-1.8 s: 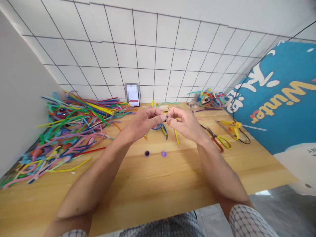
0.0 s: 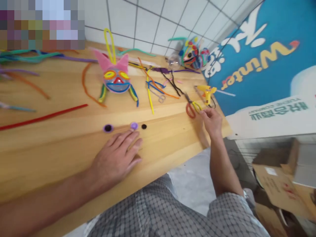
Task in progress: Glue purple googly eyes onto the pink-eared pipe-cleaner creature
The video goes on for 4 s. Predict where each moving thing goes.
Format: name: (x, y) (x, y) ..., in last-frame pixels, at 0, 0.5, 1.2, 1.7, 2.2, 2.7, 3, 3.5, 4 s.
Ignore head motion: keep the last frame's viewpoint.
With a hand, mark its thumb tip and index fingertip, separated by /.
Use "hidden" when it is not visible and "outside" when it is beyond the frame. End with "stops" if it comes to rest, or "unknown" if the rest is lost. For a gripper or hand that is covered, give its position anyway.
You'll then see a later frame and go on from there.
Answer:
yellow hot glue gun: (207, 92) (209, 90) (187, 89) (161, 110) (161, 112) (161, 112) (161, 112) (161, 112) (171, 96)
left hand: (139, 151)/(142, 141) (143, 155)/(144, 135) (145, 158)/(145, 135) stops
right hand: (201, 111)/(204, 113) (204, 97)/(205, 98) (175, 100)/(183, 97) (160, 116)/(161, 110) (163, 117)/(162, 112) (163, 117)/(163, 114) (163, 117)/(163, 115) (163, 117)/(162, 113) (167, 102)/(167, 100)

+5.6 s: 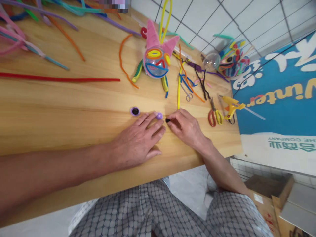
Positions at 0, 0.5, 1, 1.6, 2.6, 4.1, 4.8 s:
small black pipe-cleaner disc: (167, 120) (162, 116) (160, 116) (159, 117) stops
left hand: (159, 149)/(164, 128) (160, 151)/(164, 128) (160, 152)/(164, 130) (159, 148)/(162, 132) (161, 144)/(160, 143) (158, 149)/(155, 156) (161, 150)/(156, 156)
right hand: (169, 122)/(166, 121) (163, 117)/(163, 117) (162, 117)/(160, 116) (161, 117)/(159, 117) (160, 119)/(159, 117) (163, 120)/(158, 120) (164, 120)/(156, 119)

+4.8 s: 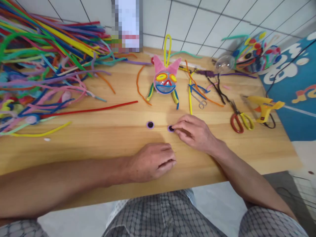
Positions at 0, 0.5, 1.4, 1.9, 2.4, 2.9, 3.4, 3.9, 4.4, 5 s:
left hand: (175, 159)/(171, 165) (174, 161)/(172, 166) (178, 167)/(177, 158) (175, 157)/(172, 157) (122, 103)/(121, 103) (143, 126)/(141, 118) (153, 128)/(151, 127) (156, 127)/(156, 127) (153, 123)/(153, 116) (148, 111)/(148, 123)
right hand: (176, 130)/(169, 130) (186, 126)/(190, 137) (179, 134)/(172, 136) (176, 131)/(173, 134) (175, 130)/(173, 125) (171, 129)/(169, 128) (171, 126)/(168, 125) (171, 127)/(169, 126) (177, 125)/(177, 120) (192, 116)/(188, 120)

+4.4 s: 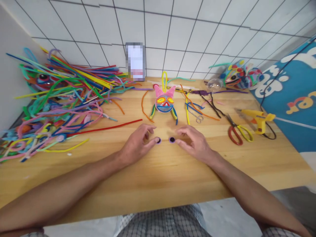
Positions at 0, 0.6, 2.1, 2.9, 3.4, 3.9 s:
yellow hot glue gun: (258, 118) (258, 118) (258, 118) (258, 118) (260, 115) (227, 116)
red cap with white beads: (155, 86) (155, 86) (139, 94) (157, 152) stops
left hand: (155, 138)/(155, 132) (151, 128)/(151, 138) (142, 99)/(140, 97) (154, 155)/(157, 152) (155, 154)/(156, 151) (156, 151)/(156, 147)
right hand: (176, 139)/(176, 135) (189, 131)/(185, 134) (182, 133)/(181, 135) (260, 131)/(263, 133) (252, 120)/(257, 120) (211, 122)/(219, 120)

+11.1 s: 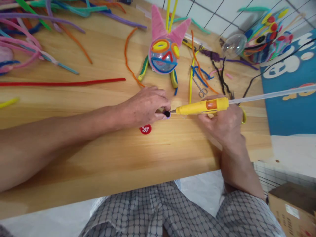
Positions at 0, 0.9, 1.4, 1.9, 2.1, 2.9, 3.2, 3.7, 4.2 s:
yellow hot glue gun: (204, 107) (198, 99) (185, 106) (184, 106) (184, 106) (184, 106) (184, 106) (184, 106) (237, 82)
left hand: (167, 115)/(167, 114) (144, 115)/(148, 111) (146, 112)/(151, 112) stops
right hand: (200, 111)/(198, 104) (195, 105)/(191, 96) (182, 106)/(181, 101) (183, 107)/(179, 102) (183, 108)/(179, 102) (181, 107)/(180, 102) (181, 107)/(180, 102) (183, 108)/(180, 102) (200, 97)/(208, 92)

